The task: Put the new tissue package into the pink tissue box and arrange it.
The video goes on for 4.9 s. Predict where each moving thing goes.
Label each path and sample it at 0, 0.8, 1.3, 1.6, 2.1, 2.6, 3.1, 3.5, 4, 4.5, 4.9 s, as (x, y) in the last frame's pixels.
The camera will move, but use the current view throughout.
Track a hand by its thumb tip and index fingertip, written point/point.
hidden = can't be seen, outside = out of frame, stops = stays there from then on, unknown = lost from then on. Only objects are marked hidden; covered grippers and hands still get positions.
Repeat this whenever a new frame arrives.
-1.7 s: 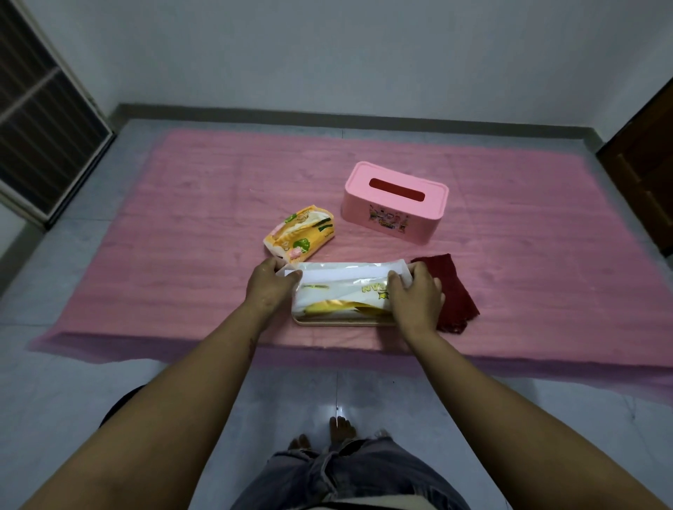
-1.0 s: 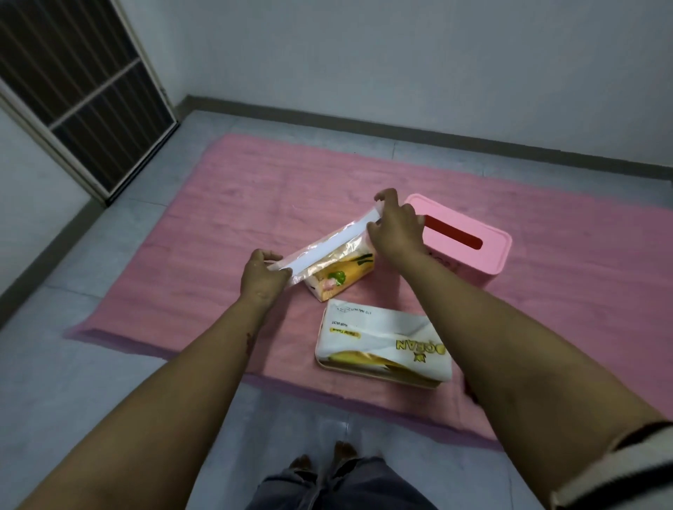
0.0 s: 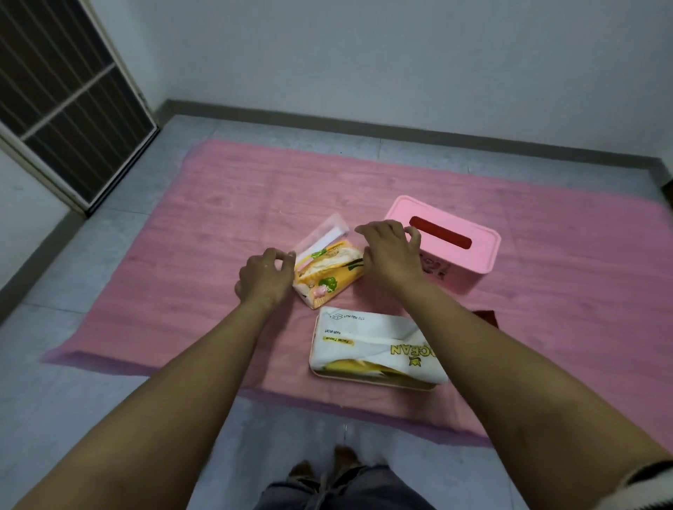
pink tissue box: (444, 242) (439, 241) (463, 243) (422, 277) (380, 348) (383, 344) (379, 341) (380, 338) stops
left hand: (291, 251)/(286, 258) (407, 209)/(391, 225) (414, 184)/(398, 204) (364, 222)/(371, 228) (307, 304)/(316, 297) (318, 297)/(323, 289) (321, 294)/(325, 289) (318, 297)/(324, 291) (316, 296)/(320, 289) (323, 293)/(327, 293) (320, 296)/(326, 294)
right hand: (375, 250)/(363, 227) (484, 250)/(485, 257) (544, 247)/(517, 256) (501, 283)/(485, 276) (459, 348)/(461, 324) (457, 346)/(457, 327) (449, 338)/(441, 330) (454, 326)/(436, 327) (455, 331)/(446, 319) (447, 332)/(449, 318) (419, 331)/(406, 323)

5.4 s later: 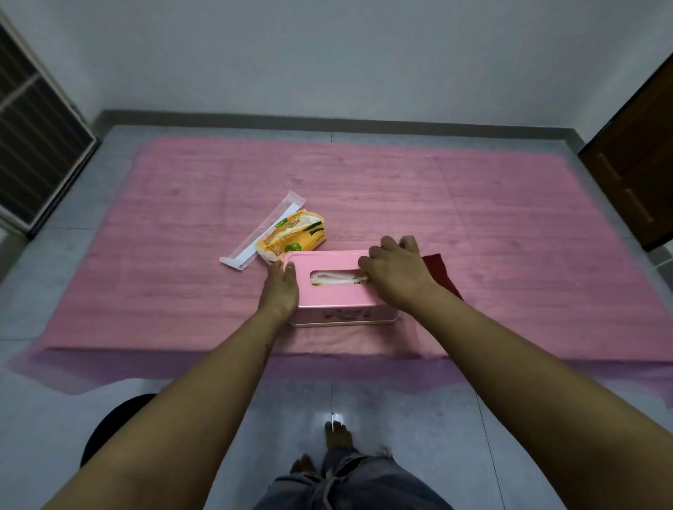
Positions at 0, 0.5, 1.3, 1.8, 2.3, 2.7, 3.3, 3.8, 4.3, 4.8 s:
pink tissue box: (341, 287) (350, 291) (343, 292) (343, 292) (343, 292) (343, 291) (343, 292) (373, 224) (367, 162) (370, 168)
white and gold new tissue package: (339, 279) (364, 276) (356, 272) (351, 269) (345, 267) (345, 267) (344, 267) (377, 200) (369, 144) (372, 151)
left hand: (295, 259)/(286, 257) (353, 277)/(349, 269) (333, 268)/(323, 262) (314, 258)/(307, 258) (296, 246)/(294, 257) (283, 254)/(282, 254) (288, 253)/(304, 258) (312, 170)/(331, 187) (322, 123)/(328, 151) (330, 143)/(334, 162)
right hand: (376, 270)/(370, 268) (380, 274)/(380, 268) (394, 261)/(392, 263) (395, 259)/(396, 262) (397, 253)/(397, 258) (402, 269)/(406, 262) (396, 274)/(392, 272) (432, 211)/(421, 211) (413, 143)/(404, 157) (413, 151)/(408, 160)

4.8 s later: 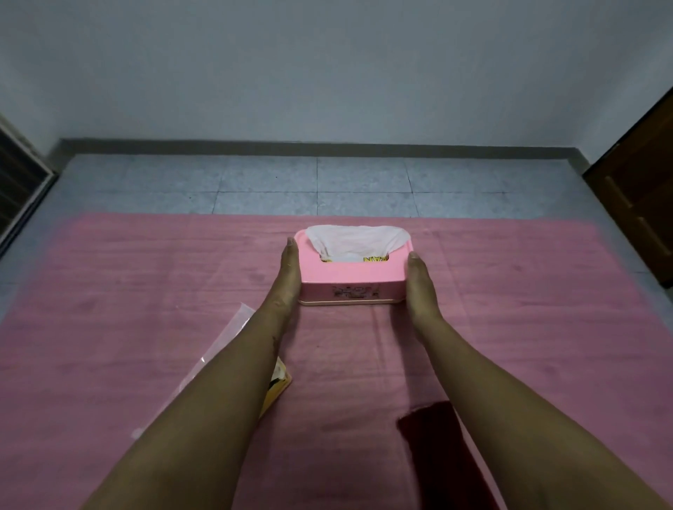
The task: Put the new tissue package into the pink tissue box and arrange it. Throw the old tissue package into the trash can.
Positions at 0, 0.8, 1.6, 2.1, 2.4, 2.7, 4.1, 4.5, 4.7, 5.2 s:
clear and white plastic wrapper strip: (205, 361) (205, 361) (205, 370) (224, 372) (233, 377) (227, 369) outside outside outside outside
yellow old tissue package: (277, 383) (277, 383) (277, 383) (277, 383) (277, 383) (240, 401) outside outside outside outside
left hand: (297, 239)/(307, 247) (154, 299)/(165, 301) (154, 425)/(138, 415) (166, 389)/(155, 399) (184, 419)/(183, 416) (196, 415)/(200, 405) outside outside outside outside
right hand: (411, 252)/(403, 251) (299, 325)/(318, 298) (240, 323)/(257, 324) (260, 313)/(269, 321) (275, 343)/(287, 342) (259, 352)/(275, 343) outside outside outside outside

